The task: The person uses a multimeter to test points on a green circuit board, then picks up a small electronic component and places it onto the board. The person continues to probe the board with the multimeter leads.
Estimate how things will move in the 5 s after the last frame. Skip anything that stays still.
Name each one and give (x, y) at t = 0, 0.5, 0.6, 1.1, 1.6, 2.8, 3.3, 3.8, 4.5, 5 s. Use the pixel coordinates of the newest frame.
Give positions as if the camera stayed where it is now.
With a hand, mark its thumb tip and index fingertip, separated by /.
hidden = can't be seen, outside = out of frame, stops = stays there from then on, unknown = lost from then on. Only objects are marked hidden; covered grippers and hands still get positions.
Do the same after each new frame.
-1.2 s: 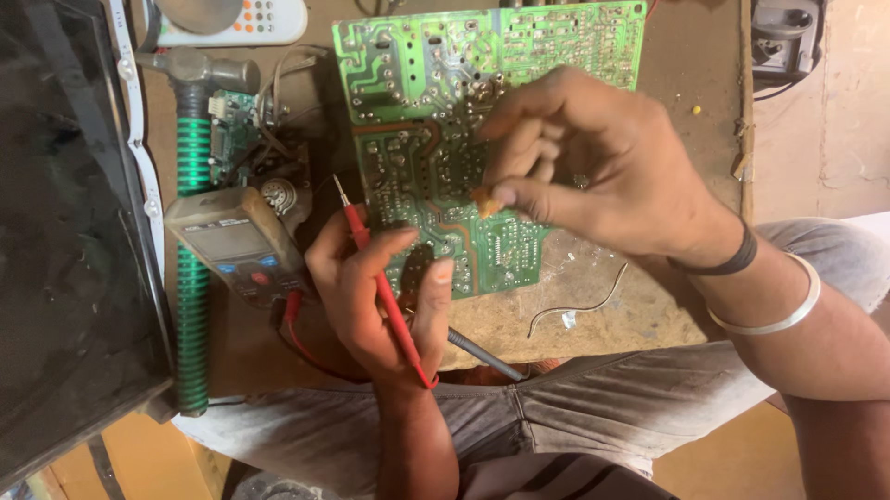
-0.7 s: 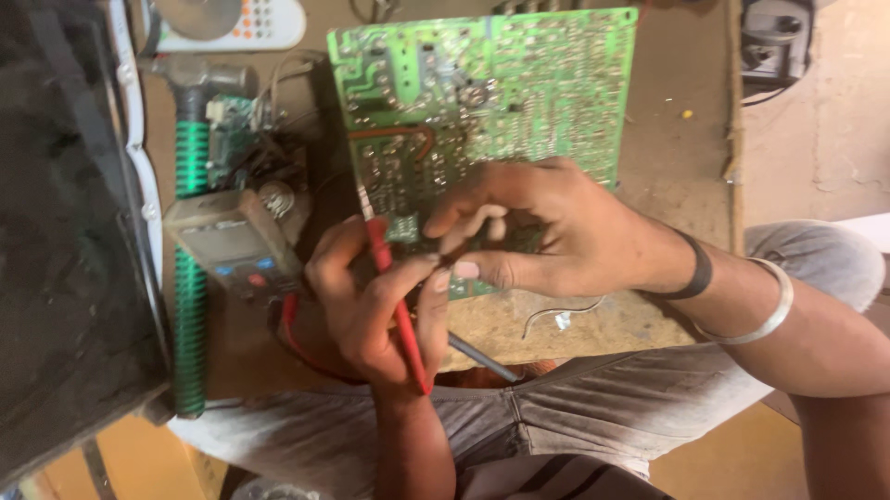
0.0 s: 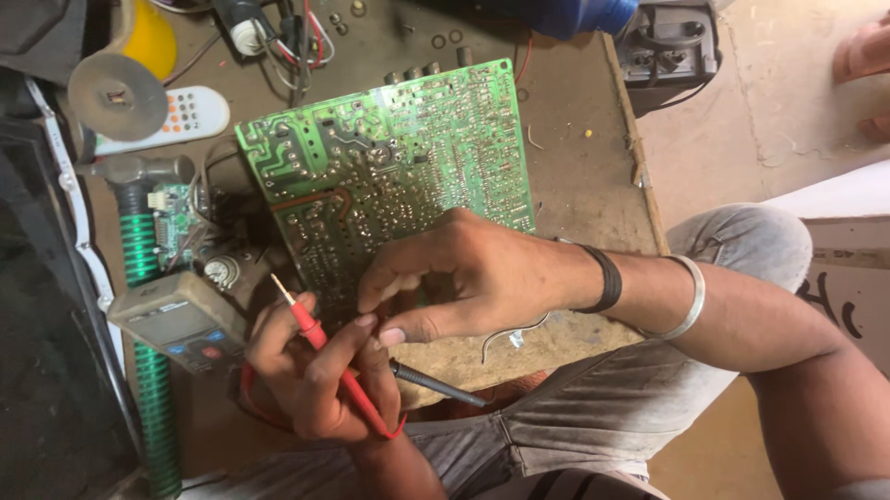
red multimeter probe: (334, 361) (330, 358) (324, 357) (327, 353) (331, 362) (328, 359) (326, 354) (323, 354) (324, 350) (330, 343)
left hand: (373, 329)/(359, 318) (370, 339)/(353, 315) (369, 341)/(349, 314) (367, 330)/(351, 317) (368, 329)/(353, 318) (368, 325)/(351, 317) (366, 323)/(346, 311) (358, 322)/(344, 305) (359, 316)/(346, 303) (362, 310)/(349, 301)
right hand: (394, 343)/(372, 310) (392, 340)/(366, 311) (392, 338)/(369, 310) (387, 329)/(374, 311) (385, 325)/(375, 313) (383, 320)/(374, 313) (376, 294)/(371, 296) (478, 138)/(488, 142) (438, 182)/(440, 168) (437, 183)/(446, 173)

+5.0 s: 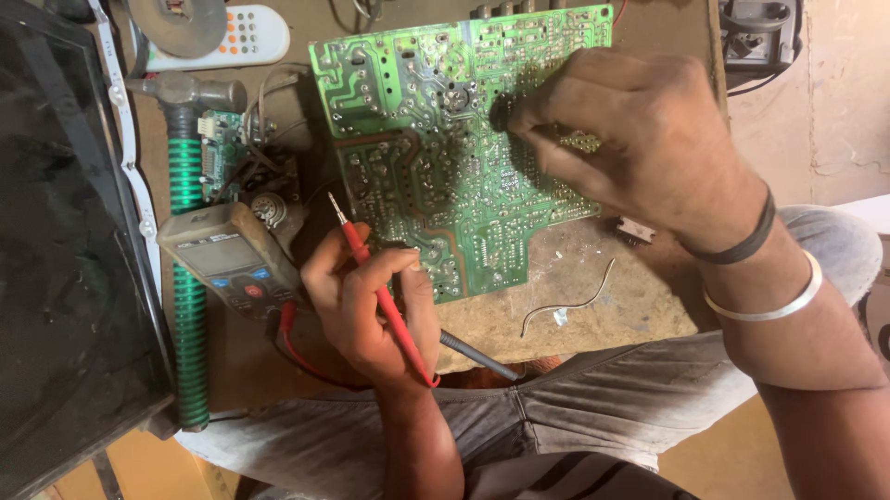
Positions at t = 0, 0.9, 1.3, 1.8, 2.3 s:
right hand: (521, 134)/(534, 125) (533, 111)/(540, 107) (533, 120)/(546, 115) (527, 127)/(534, 127) (523, 146)/(533, 133)

